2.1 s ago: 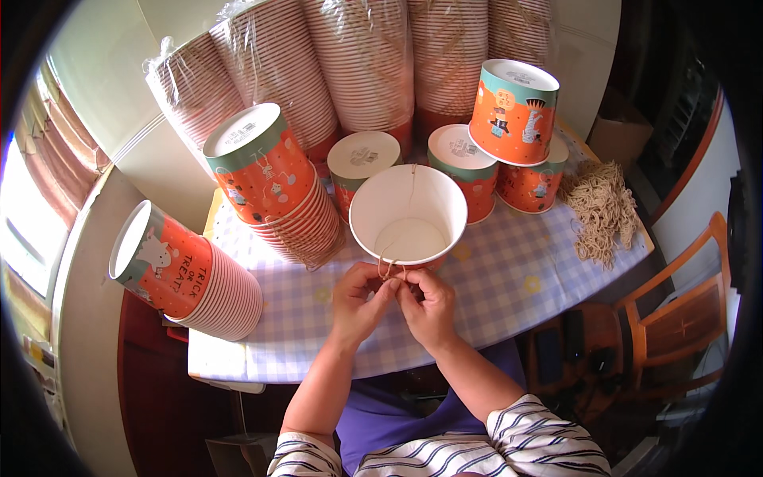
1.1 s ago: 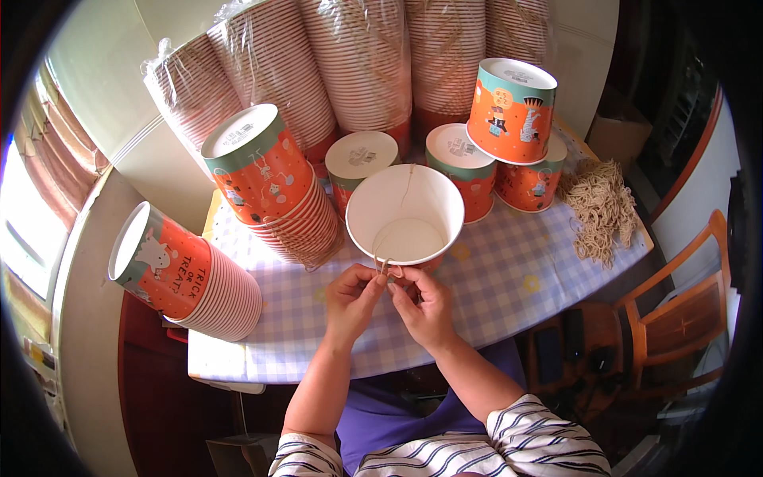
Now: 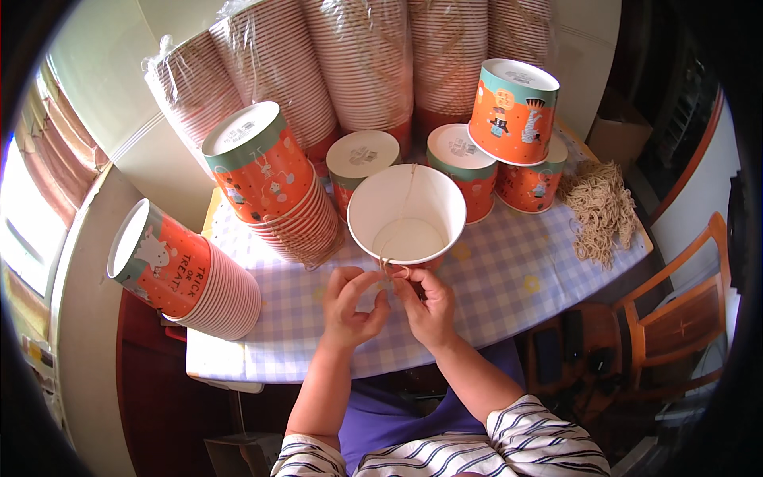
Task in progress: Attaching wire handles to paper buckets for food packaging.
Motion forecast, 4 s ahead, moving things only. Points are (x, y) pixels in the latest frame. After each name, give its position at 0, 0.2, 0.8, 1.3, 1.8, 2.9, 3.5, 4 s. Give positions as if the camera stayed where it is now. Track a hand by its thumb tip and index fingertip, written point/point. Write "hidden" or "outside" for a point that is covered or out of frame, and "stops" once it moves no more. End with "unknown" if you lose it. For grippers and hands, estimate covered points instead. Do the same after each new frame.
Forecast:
tan twine handle: (391, 266) (389, 267) (389, 261) (389, 261) (389, 263) (401, 255) (470, 224) (443, 260)
left hand: (378, 292)/(377, 273) (381, 287)/(383, 270) (384, 285)/(385, 275) (388, 289)/(393, 281) (386, 294)/(384, 287) (395, 309)/(395, 305) (393, 269)/(406, 245) (408, 268)/(417, 251)
right hand: (397, 281)/(396, 277) (396, 282)/(393, 276) (401, 280)/(398, 276) (406, 276)/(403, 273) (390, 289)/(391, 284) (426, 249)/(412, 234) (486, 223)/(481, 218) (445, 288)/(444, 274)

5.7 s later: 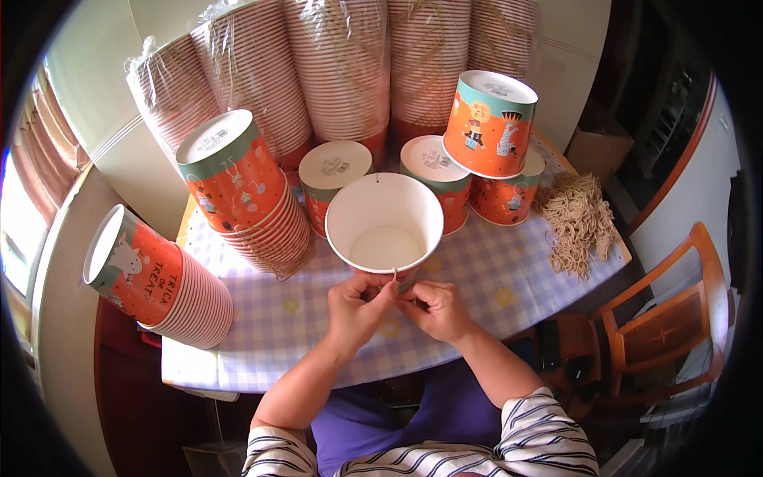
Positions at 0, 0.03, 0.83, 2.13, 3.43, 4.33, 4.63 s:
left hand: (395, 283)/(396, 283) (394, 281)/(394, 282) (363, 276)/(359, 275) (386, 283)/(401, 266) stops

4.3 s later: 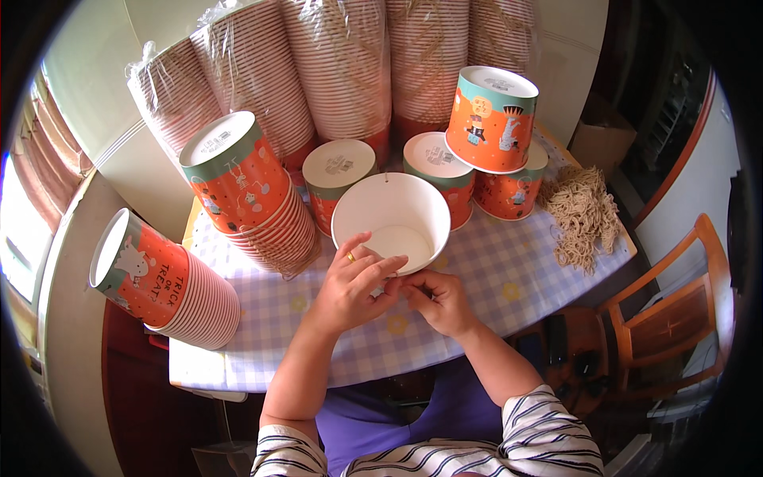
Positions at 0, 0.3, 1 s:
open orange paper bucket with white interior: (391, 227) (391, 226) (374, 256)
tan twine handle: (403, 280) (404, 278) (442, 237)
left hand: (390, 277)/(406, 258) (392, 274)/(406, 258) (297, 273)/(311, 252)
right hand: (404, 288)/(399, 286) (405, 287)/(399, 285) (452, 242)/(449, 244)

